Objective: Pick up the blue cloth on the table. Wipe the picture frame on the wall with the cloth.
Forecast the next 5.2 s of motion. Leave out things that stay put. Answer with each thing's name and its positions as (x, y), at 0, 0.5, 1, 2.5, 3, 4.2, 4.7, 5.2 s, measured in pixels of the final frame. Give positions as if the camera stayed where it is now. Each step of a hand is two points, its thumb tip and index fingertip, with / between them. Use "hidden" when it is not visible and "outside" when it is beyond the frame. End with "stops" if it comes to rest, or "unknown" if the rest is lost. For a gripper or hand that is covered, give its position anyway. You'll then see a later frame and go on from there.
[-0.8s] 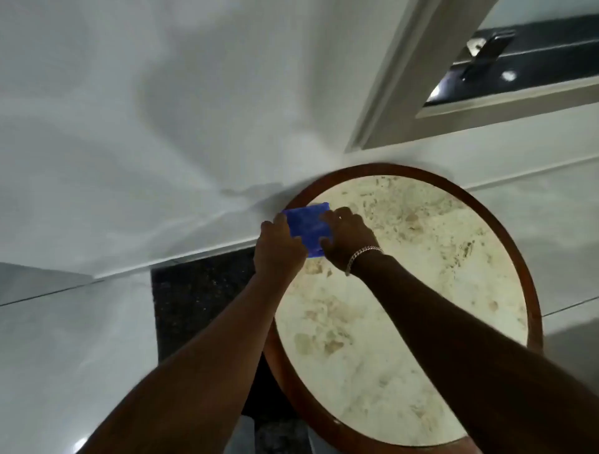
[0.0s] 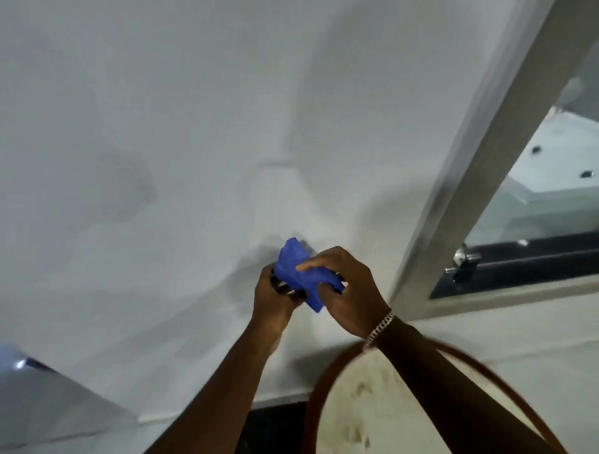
blue cloth: (303, 272) outside outside outside outside outside outside outside
left hand: (304, 295)/(293, 267) outside unknown

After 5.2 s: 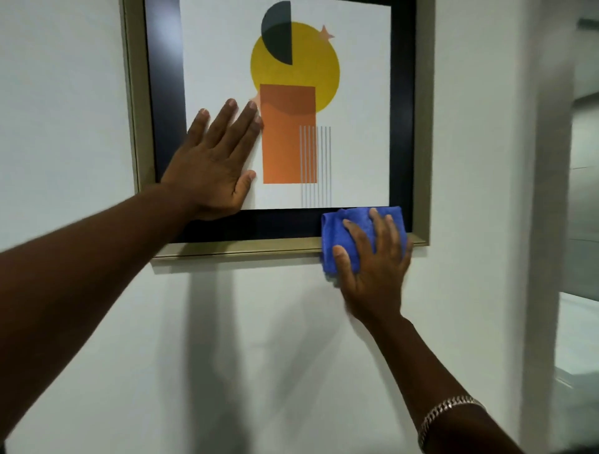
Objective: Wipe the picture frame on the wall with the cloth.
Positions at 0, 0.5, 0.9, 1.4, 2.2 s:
blue cloth: (363, 240) (370, 241) (284, 240) (256, 242) (383, 251)
left hand: (253, 173)/(254, 119) (341, 254)/(324, 229) (263, 249)/(245, 248) (228, 261)/(218, 259) (355, 272)/(340, 260)
right hand: (344, 246)/(351, 222) (367, 248)/(360, 227) (259, 262)/(263, 223) (258, 259)/(258, 237) (417, 252)/(419, 229)

